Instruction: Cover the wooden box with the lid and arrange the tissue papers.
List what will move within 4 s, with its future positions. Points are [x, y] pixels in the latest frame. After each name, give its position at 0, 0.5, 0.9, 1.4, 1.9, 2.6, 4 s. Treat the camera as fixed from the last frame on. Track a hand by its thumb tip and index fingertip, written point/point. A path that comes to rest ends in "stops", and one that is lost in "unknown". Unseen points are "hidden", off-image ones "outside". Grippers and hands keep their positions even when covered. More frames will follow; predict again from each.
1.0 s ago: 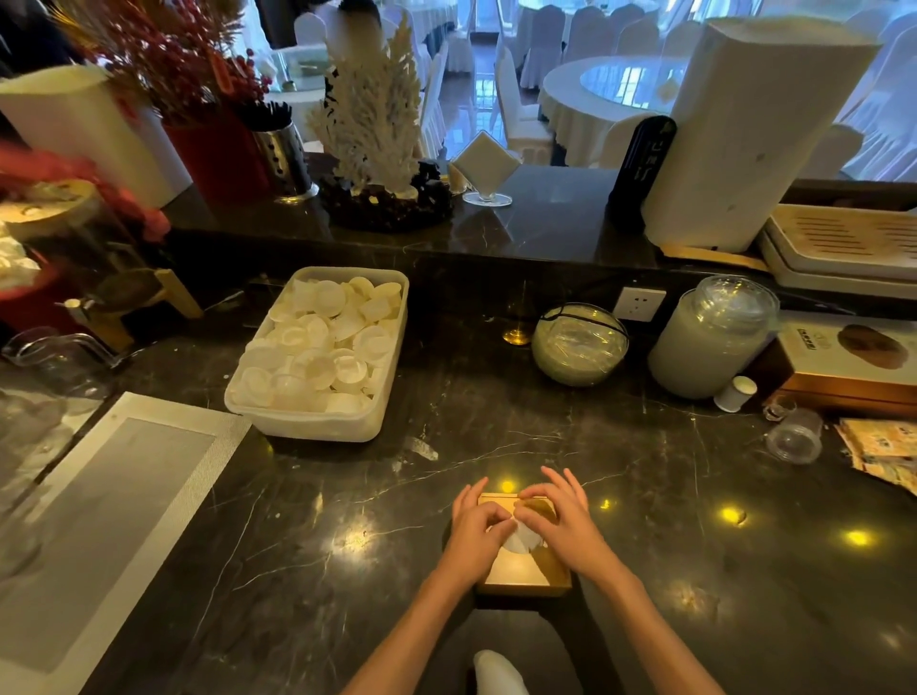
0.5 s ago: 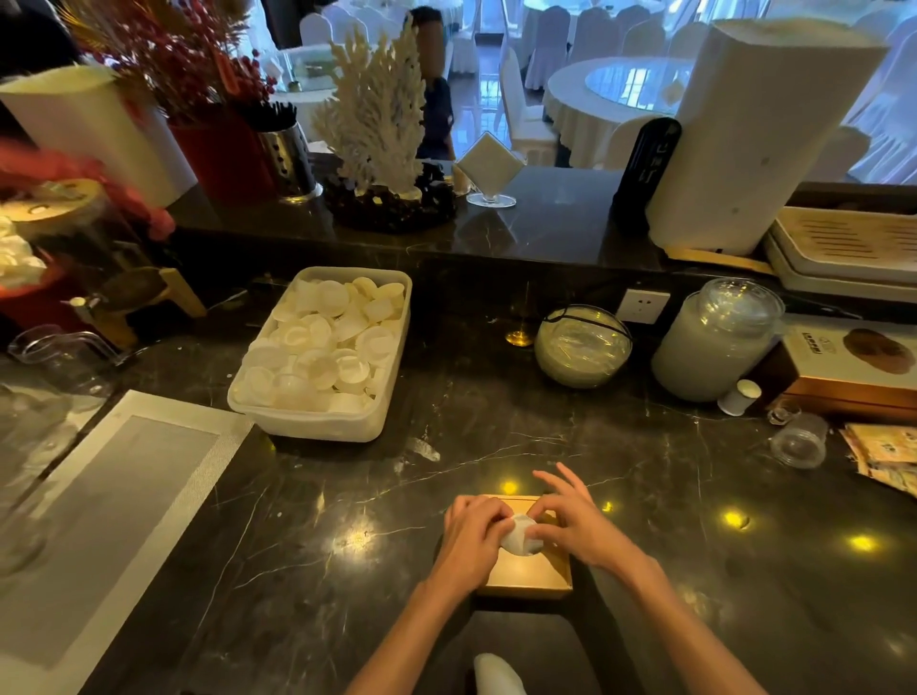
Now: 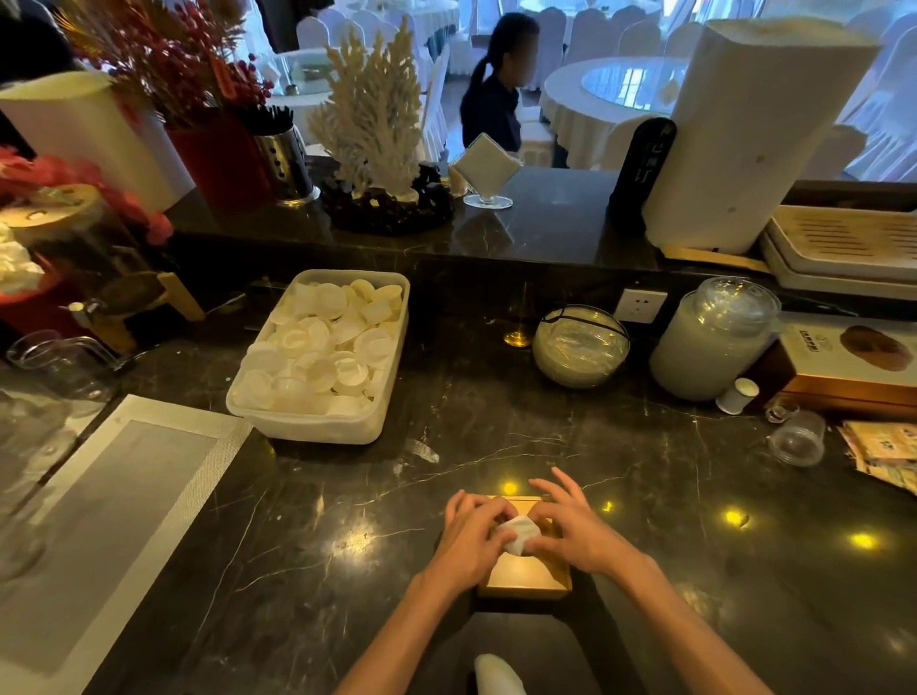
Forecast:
square wooden tissue box: [524, 549] [524, 549] [524, 549] [524, 549] [524, 549] [524, 549] [498, 365]
white tissue paper: [520, 535] [521, 537] [523, 533] [522, 532] [524, 530] [521, 530] [493, 350]
left hand: [513, 529]/[520, 521] [511, 516]/[512, 516] [514, 512]/[515, 513] [515, 520]/[518, 515] [517, 525]/[518, 512] [505, 509]/[502, 506] [476, 339]/[482, 344]
right hand: [521, 541]/[521, 531] [525, 529]/[532, 535] [527, 522]/[528, 536] [528, 535]/[534, 538] [524, 541]/[530, 546] [536, 508]/[529, 512] [539, 361]/[517, 356]

